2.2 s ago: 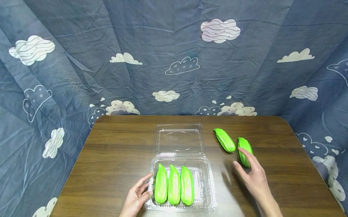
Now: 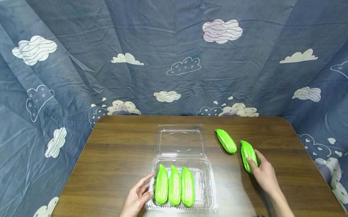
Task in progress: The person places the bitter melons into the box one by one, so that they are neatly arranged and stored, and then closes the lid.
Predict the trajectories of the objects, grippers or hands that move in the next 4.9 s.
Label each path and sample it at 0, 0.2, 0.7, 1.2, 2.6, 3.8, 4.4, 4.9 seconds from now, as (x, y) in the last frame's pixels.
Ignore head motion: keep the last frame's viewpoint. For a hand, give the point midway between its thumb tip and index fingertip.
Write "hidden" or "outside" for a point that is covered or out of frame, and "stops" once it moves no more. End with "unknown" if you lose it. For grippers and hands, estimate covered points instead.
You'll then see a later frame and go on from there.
green bitter melon: (249, 157) (248, 158) (242, 162) (233, 167) (209, 178) (203, 182) (201, 186) (201, 186)
right hand: (256, 153) (255, 154) (249, 158) (240, 163) (215, 175) (207, 176) (207, 178) (206, 180)

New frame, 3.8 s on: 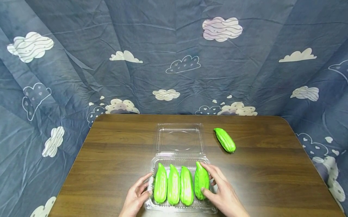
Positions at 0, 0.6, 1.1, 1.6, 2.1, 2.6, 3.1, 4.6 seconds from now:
right hand: (206, 175) (206, 177) (206, 179) (211, 174) (225, 158) (230, 147) (231, 138) (231, 138)

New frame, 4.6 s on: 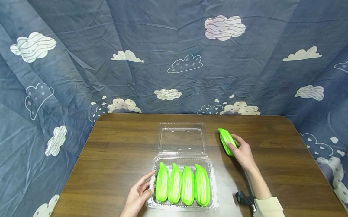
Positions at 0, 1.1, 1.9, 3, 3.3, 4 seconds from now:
green bitter melon: (228, 142) (225, 158) (215, 164) (189, 180) (186, 181) (182, 183)
right hand: (233, 138) (232, 155) (223, 161) (197, 173) (193, 173) (186, 173)

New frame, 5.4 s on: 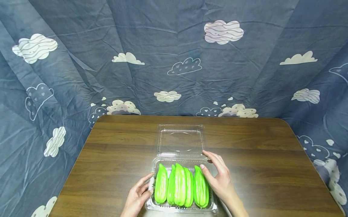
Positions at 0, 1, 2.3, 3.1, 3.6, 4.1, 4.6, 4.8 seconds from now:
clear plastic hinged box lid: (181, 140) (181, 140) (181, 134) (182, 133) (183, 138) (184, 147) (183, 160) (183, 165)
right hand: (207, 158) (211, 138) (209, 134) (212, 135) (215, 142) (216, 150) (215, 158) (215, 162)

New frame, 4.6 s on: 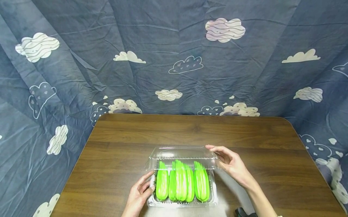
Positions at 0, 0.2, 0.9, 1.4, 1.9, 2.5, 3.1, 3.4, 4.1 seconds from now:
clear plastic hinged box lid: (184, 159) (184, 163) (183, 174) (182, 176) stops
left hand: (160, 178) (159, 178) (159, 177) (157, 178) (156, 178) (154, 180) (155, 184) stops
right hand: (216, 156) (217, 160) (216, 173) (216, 179) (217, 180) (216, 186) stops

